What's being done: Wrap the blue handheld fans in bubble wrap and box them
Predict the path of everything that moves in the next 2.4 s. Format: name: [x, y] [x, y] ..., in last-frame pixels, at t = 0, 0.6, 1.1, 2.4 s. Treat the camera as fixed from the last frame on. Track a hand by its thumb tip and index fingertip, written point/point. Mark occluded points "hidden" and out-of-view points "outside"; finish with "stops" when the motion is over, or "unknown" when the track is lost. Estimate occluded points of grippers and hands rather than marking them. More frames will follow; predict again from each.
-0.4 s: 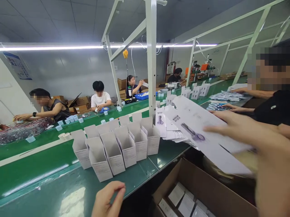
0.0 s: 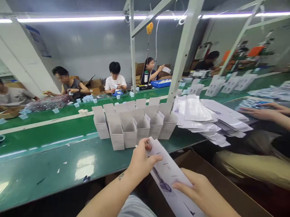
white product box: [170, 181] [126, 187] [120, 175] [146, 175]
left hand: [162, 156]/[151, 139] [122, 183]/[121, 195] [114, 163]/[116, 149] [147, 171]/[143, 158]
right hand: [170, 180]/[173, 185] [149, 214]/[118, 168] [128, 182]/[118, 150] [152, 189]/[143, 154]

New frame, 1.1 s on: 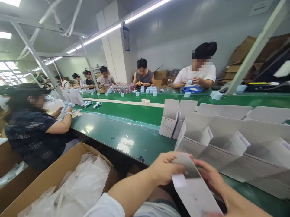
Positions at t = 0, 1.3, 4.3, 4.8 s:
white product box: [193, 188] outside [170, 130] [170, 130]
left hand: [192, 171]/[191, 156] outside/[259, 206] unknown
right hand: [202, 206]/[193, 159] outside/[265, 201] unknown

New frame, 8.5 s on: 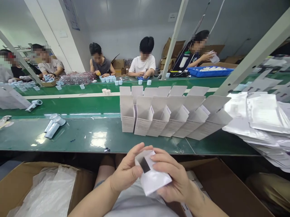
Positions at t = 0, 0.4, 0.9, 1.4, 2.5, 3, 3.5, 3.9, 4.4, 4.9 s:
white product box: [153, 172] [156, 171] [156, 169] [156, 170] [151, 163] [150, 164] [147, 165] [137, 172] [87, 203] [169, 150]
left hand: [140, 169]/[142, 145] [144, 159]/[142, 137] [143, 153]/[136, 129] [143, 155]/[137, 132] [153, 158]/[145, 147] [149, 160]/[143, 148] [146, 160]/[140, 146] [134, 162]/[130, 142] unknown
right hand: [163, 190]/[155, 168] [162, 166]/[154, 154] [160, 164]/[150, 150] [155, 168]/[149, 155] [154, 176]/[150, 143] [154, 177]/[148, 143] [151, 179]/[144, 144] [140, 185]/[130, 150] outside [163, 181]/[162, 142]

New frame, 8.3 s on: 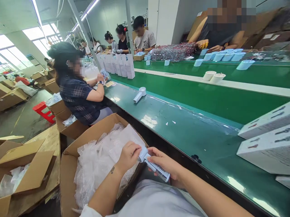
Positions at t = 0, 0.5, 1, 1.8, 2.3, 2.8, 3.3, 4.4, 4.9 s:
light blue handheld fan: [153, 165] [153, 162] [157, 165] [149, 153] [178, 133] [213, 128] [223, 138] stops
light blue handheld fan: [140, 95] [140, 95] [140, 95] [140, 95] [140, 95] [139, 97] [136, 140] [146, 172] [155, 171]
bubble wrap bag: [133, 142] [137, 141] [143, 151] [149, 153] [177, 134] [213, 129] [224, 139] stops
bubble wrap bag: hidden hidden hidden hidden hidden hidden hidden [127, 153] [138, 138]
left hand: [138, 149]/[141, 151] [134, 151]/[137, 150] [146, 159]/[150, 159] [139, 146]/[142, 146] [141, 118]/[143, 120] [140, 99]/[139, 103] [147, 154]/[146, 153] [133, 155]/[135, 156] [140, 154]/[143, 157]
right hand: [147, 158]/[146, 153] [149, 156]/[148, 147] [151, 156]/[151, 152] [167, 147]/[164, 146] [181, 137]/[183, 129] [197, 134]/[205, 126] [138, 135]/[136, 134] [143, 169]/[136, 159] [146, 165]/[146, 160]

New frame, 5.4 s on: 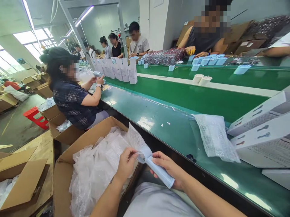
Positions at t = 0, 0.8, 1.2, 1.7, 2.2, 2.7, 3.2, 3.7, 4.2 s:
light blue handheld fan: [215, 137] [215, 137] [215, 137] [212, 123] [212, 129] [211, 134] stops
light blue handheld fan: [155, 166] [148, 161] [160, 138] [177, 122] [184, 128] stops
light blue handheld fan: hidden hidden hidden hidden hidden hidden [116, 99] [116, 99] [133, 98]
bubble wrap bag: [216, 138] [216, 138] [216, 138] [212, 123] [212, 129] [211, 135] stops
bubble wrap bag: [137, 142] [147, 161] [158, 139] [176, 122] [185, 129] stops
bubble wrap bag: hidden hidden hidden hidden hidden [117, 148] [125, 139] [131, 127] [110, 127]
left hand: [136, 156]/[138, 154] [138, 150]/[140, 149] [148, 141]/[160, 150] [175, 119]/[170, 121] [164, 137]/[166, 137] [125, 159]/[126, 160] [126, 155]/[133, 149] [139, 140]/[136, 136] [118, 129]/[116, 131]
right hand: [150, 158]/[152, 158] [156, 153]/[162, 159] [185, 144]/[179, 152] [206, 136]/[201, 127] [201, 138]/[199, 132] [145, 170]/[139, 169] [135, 146]/[134, 141] [136, 128]/[137, 126] [128, 103]/[130, 103]

